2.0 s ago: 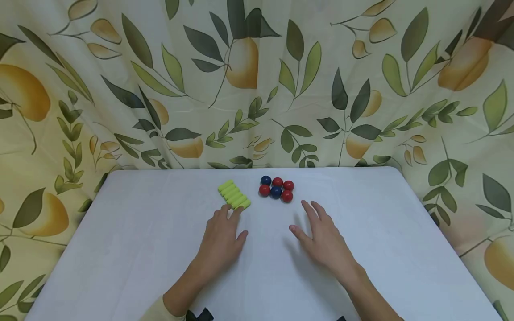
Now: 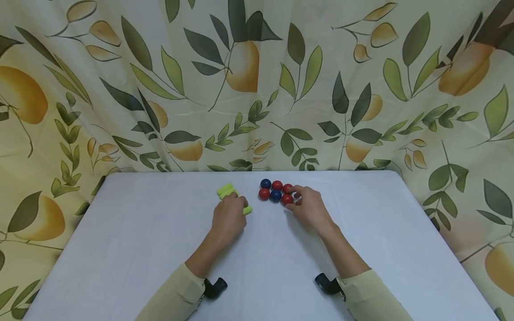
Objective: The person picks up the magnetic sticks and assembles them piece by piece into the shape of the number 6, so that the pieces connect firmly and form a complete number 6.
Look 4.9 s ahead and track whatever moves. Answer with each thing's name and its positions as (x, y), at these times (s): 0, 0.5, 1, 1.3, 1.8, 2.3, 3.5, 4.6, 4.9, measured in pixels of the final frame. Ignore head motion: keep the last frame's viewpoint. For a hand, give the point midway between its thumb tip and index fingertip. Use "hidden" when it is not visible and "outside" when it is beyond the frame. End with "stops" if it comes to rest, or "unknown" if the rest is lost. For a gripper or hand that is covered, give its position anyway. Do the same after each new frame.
lime green magnetic stick: (245, 210) (248, 211) (251, 212) (253, 212) (256, 212) (264, 215) (269, 216) stops
red magnetic ball: (287, 201) (288, 202) (289, 204) (289, 206) (288, 213) (284, 217) stops
left hand: (253, 211) (257, 212) (261, 214) (262, 213) (266, 213) (274, 215) (278, 216) (277, 194) (278, 195)
right hand: (296, 199) (297, 201) (297, 203) (298, 205) (296, 212) (292, 216) stops

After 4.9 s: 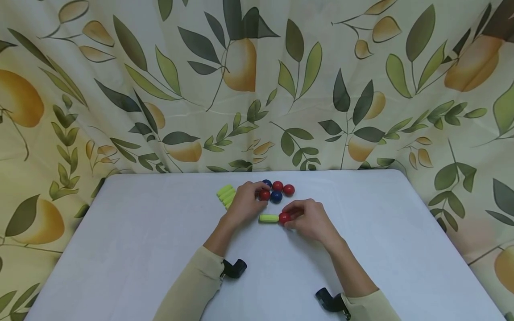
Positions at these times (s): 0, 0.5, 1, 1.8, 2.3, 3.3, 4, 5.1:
red magnetic ball: (264, 195) (263, 195) (263, 197) (255, 207) (252, 216) stops
left hand: (278, 196) (276, 197) (276, 198) (268, 209) (265, 217) (267, 220) (255, 211) (252, 206)

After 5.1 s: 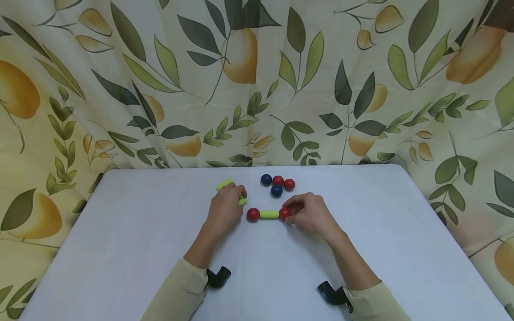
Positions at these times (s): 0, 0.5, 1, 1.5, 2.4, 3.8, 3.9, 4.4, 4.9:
lime green magnetic stick: (240, 202) (242, 205) (245, 213) (248, 227) (253, 230) stops
left hand: (252, 201) (254, 204) (256, 211) (258, 221) (263, 225) (259, 213) (261, 210) (266, 213) (265, 213)

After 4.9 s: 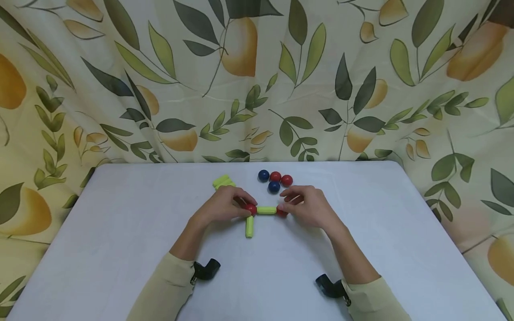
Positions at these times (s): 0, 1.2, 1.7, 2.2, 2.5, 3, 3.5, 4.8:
blue magnetic ball: (274, 187) (273, 193) (273, 193) (272, 190) (272, 196) (265, 223) (261, 242) (250, 241)
right hand: (289, 203) (281, 193) (280, 192) (280, 189) (280, 196) (274, 222) (270, 242) (259, 242)

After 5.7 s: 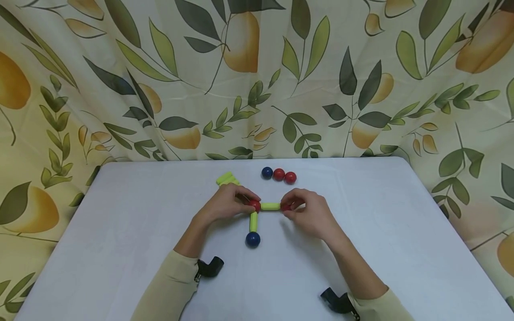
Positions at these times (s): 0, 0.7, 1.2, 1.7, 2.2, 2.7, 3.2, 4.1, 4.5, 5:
lime green magnetic stick: hidden hidden (236, 187) (235, 190) (235, 193) (238, 196) (238, 209) (247, 246) (252, 256) (252, 261)
left hand: (266, 205) (266, 205) (250, 189) (248, 190) (246, 194) (251, 195) (249, 207) (257, 238) (260, 250) (261, 254)

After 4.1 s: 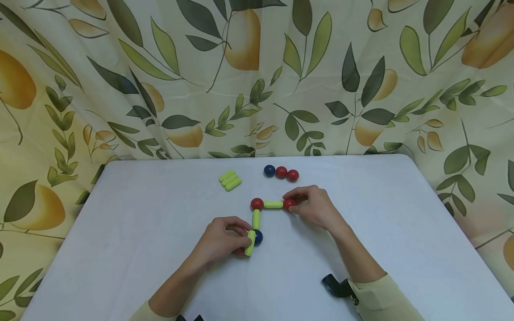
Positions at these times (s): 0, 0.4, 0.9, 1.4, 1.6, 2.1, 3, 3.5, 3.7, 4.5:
lime green magnetic stick: (250, 243) (254, 254) (254, 258) stops
left hand: (259, 236) (263, 247) (264, 252) (264, 252) (264, 252) (264, 252) (258, 213) (269, 202) stops
right hand: (295, 203) (295, 202) (295, 203) (295, 202) (295, 203) (295, 203) (295, 203) (295, 203) (296, 202) (301, 188)

